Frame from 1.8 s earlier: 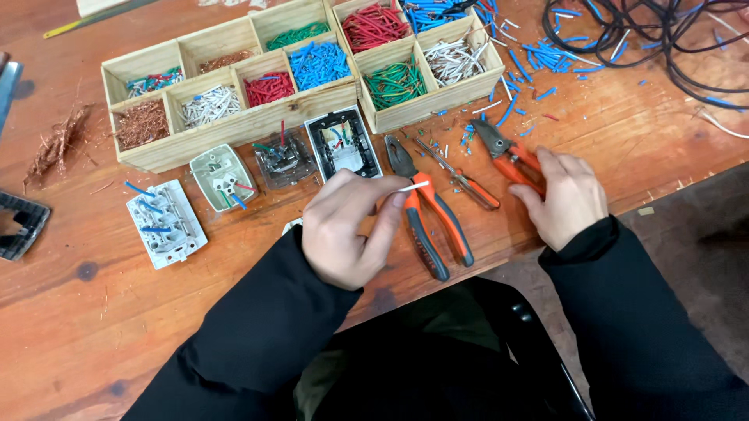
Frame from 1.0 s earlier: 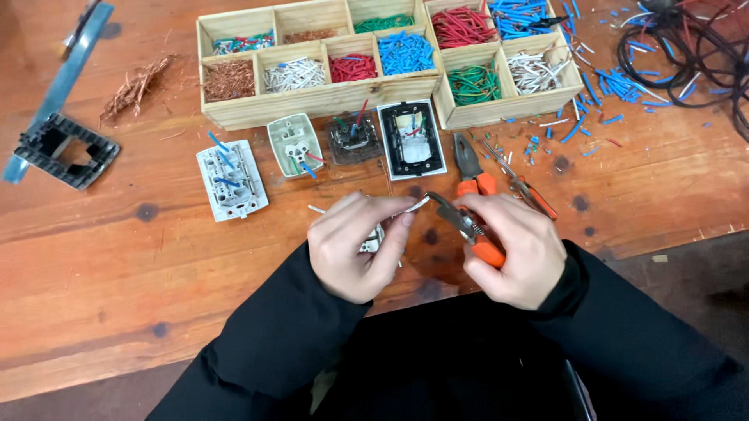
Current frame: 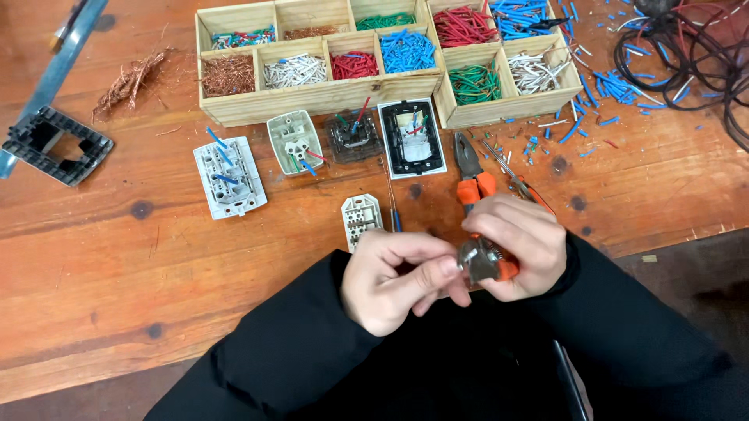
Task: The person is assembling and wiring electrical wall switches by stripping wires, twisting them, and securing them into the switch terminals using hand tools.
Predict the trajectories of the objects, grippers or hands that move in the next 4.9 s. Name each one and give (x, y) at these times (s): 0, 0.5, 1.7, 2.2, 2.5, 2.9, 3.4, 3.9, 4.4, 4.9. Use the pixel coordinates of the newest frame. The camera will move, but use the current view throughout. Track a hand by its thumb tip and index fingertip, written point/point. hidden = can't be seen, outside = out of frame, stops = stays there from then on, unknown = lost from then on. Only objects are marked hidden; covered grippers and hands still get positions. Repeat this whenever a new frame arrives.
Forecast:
short white wire: (461, 264) (462, 238) (459, 248) (454, 229) (466, 251) (455, 230) (455, 230) (462, 237) (459, 223) (457, 223)
orange-handled shears: (491, 261) (498, 249) (500, 247) (493, 238) (503, 254) (493, 239) (497, 243) (523, 214) (530, 215) (506, 237)
left hand: (453, 259)/(459, 274) (458, 242)/(460, 242) (454, 250)/(458, 261) (448, 234)/(453, 230) (461, 261)/(466, 271) (460, 238)/(457, 228) (451, 237)/(462, 232) (457, 246)/(469, 201) (464, 236)/(474, 229) (455, 232)/(471, 216)
right hand: (465, 270)/(458, 222) (471, 249)/(471, 214) (482, 264)/(469, 216) (472, 239)/(475, 207) (478, 258)/(468, 227) (474, 243)/(469, 216) (480, 247)/(468, 220) (497, 236)/(482, 217) (506, 230)/(495, 210) (490, 242)/(479, 215)

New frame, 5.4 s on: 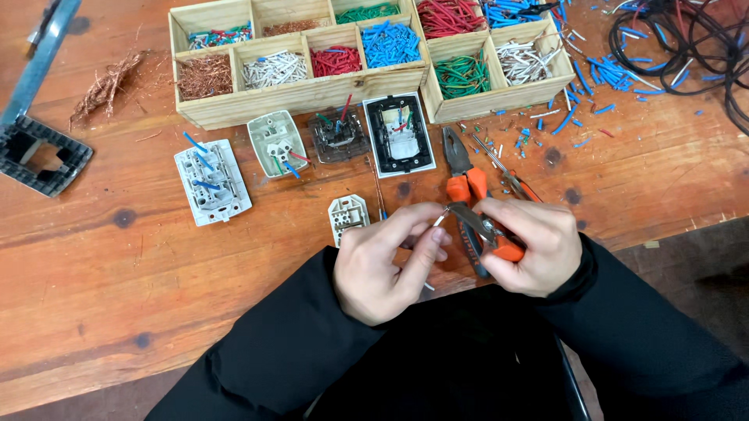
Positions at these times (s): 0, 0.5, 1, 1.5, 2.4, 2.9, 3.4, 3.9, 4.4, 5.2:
short white wire: (438, 222) (441, 220) (462, 220) (458, 216) (454, 217) (456, 231) (454, 225) (446, 227) (430, 223) (422, 223)
orange-handled shears: (491, 236) (560, 193) (573, 180) (584, 156) (549, 161) stops
orange and grey combination pliers: (467, 187) (467, 187) (467, 187) (467, 187) (467, 187) (467, 187) (467, 187) (467, 187) (467, 187) (507, 210)
left hand: (438, 233)/(451, 220) (439, 225)/(455, 213) (456, 227)/(471, 212) (456, 222)/(463, 210) (448, 217)/(455, 219) (447, 229)/(451, 233) (447, 226)/(451, 225) (438, 224)/(438, 224) (424, 221)/(423, 224) (416, 226)/(419, 223)
right hand: (483, 239)/(471, 213) (517, 213)/(501, 188) (542, 194)/(532, 164) (570, 178)/(549, 149) (478, 225)/(480, 207) (470, 237)/(465, 233) (465, 226)/(459, 224) (458, 225)/(456, 226) (472, 215)/(472, 216) (510, 235)/(487, 183)

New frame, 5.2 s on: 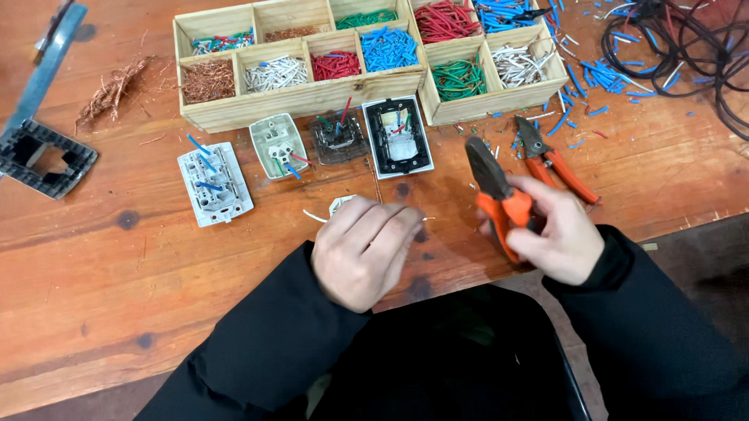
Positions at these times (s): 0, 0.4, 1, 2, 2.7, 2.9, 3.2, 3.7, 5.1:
short white wire: (421, 220) (425, 225) (422, 222) (416, 223) (413, 225) stops
left hand: (415, 222)/(419, 220) (416, 226)/(423, 221) (414, 225)/(419, 221) (415, 228)/(410, 209) (414, 228)/(412, 216) (411, 231)/(409, 223) (392, 232)/(408, 221) (406, 230)/(404, 218) (405, 235)/(407, 223)
right hand: (508, 233)/(485, 182) (512, 199)/(490, 174) (522, 190)/(491, 182) (507, 187)/(491, 186) (506, 189)/(491, 187) (507, 189)/(488, 187) (503, 191)/(486, 190) (522, 186)/(487, 172) (504, 194)/(482, 192)

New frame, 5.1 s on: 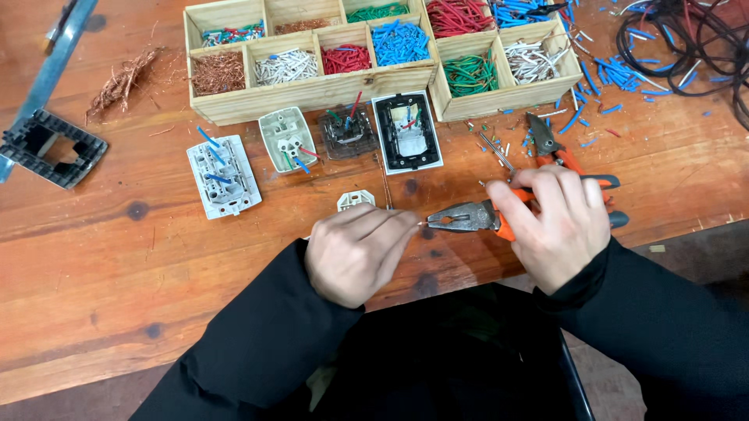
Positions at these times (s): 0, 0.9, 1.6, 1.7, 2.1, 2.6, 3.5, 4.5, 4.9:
right hand: (516, 190)/(494, 188) (537, 184)/(489, 174) (532, 191)/(493, 178) (530, 191)/(492, 176) (525, 195)/(490, 188) (516, 195)/(491, 193) (516, 188)/(494, 184) stops

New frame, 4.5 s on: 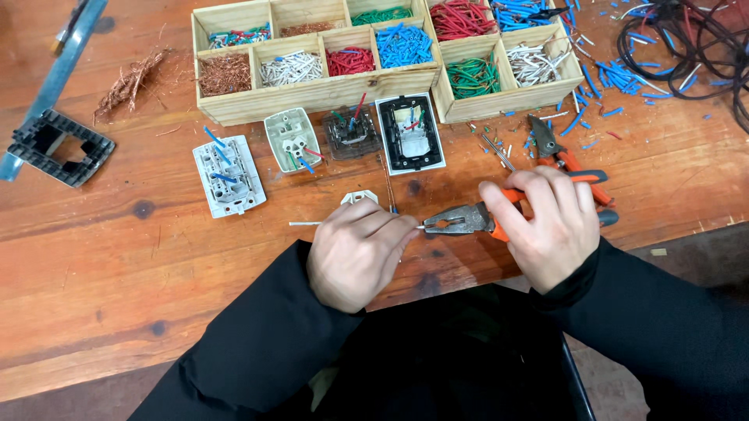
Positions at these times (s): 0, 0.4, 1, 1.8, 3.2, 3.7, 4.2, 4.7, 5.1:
short white wire: (418, 227) (415, 227) (414, 229) (411, 229) (412, 206) (481, 235) (687, 151) (711, 100) (720, 86)
orange and grey combination pliers: (501, 215) (500, 216) (497, 219) (498, 219) (480, 180) (493, 144) stops
left hand: (419, 228)/(415, 224) (415, 226)/(412, 222) (410, 231)/(411, 226) (399, 225)/(412, 223) (408, 205)/(423, 205) (437, 195)/(446, 192) (585, 165)/(573, 146) (606, 168)/(603, 146) (601, 199)/(598, 158)
right hand: (509, 189)/(487, 188) (514, 189)/(487, 189) (507, 196)/(486, 192) (504, 195)/(485, 193) (469, 198)/(491, 168) (462, 234)/(455, 221) (596, 197)/(602, 192) (677, 140)/(685, 133) (665, 119)/(672, 115)

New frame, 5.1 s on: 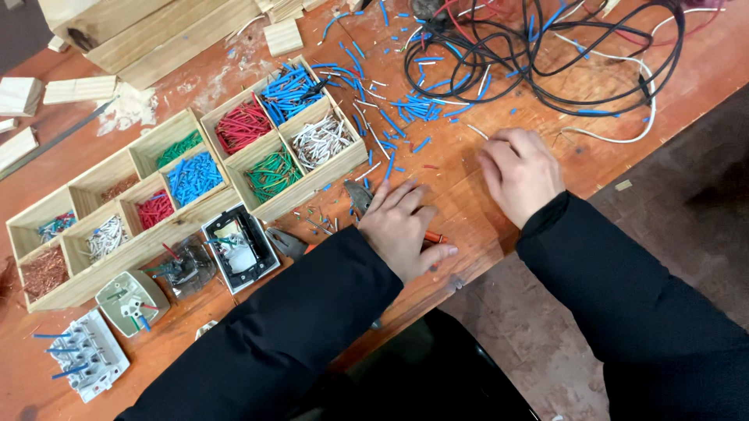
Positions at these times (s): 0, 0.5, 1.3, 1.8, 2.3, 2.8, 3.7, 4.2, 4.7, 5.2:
short white wire: (483, 134) (488, 145) (498, 166) stops
short blue wire: (458, 111) (450, 144) (435, 215) (421, 218) (411, 228) (410, 230) (386, 231) (344, 238) (334, 243) (309, 267)
left hand: (453, 249)/(437, 210) (452, 263)/(433, 224) (428, 221)/(425, 212) (406, 219)/(409, 216) (389, 224)/(397, 227) (390, 223)/(394, 231) (369, 237)/(373, 237) (339, 230)/(358, 228) (331, 239)/(349, 237) (310, 283)/(324, 268)
right hand: (482, 153)/(486, 148) (464, 131)/(462, 130) (443, 212)/(442, 210) (441, 193)/(444, 195) (424, 221)/(421, 223) (424, 220)/(427, 225) (463, 153)/(460, 160) (451, 153)/(457, 155) (399, 246)/(407, 208) (416, 240)/(408, 187)

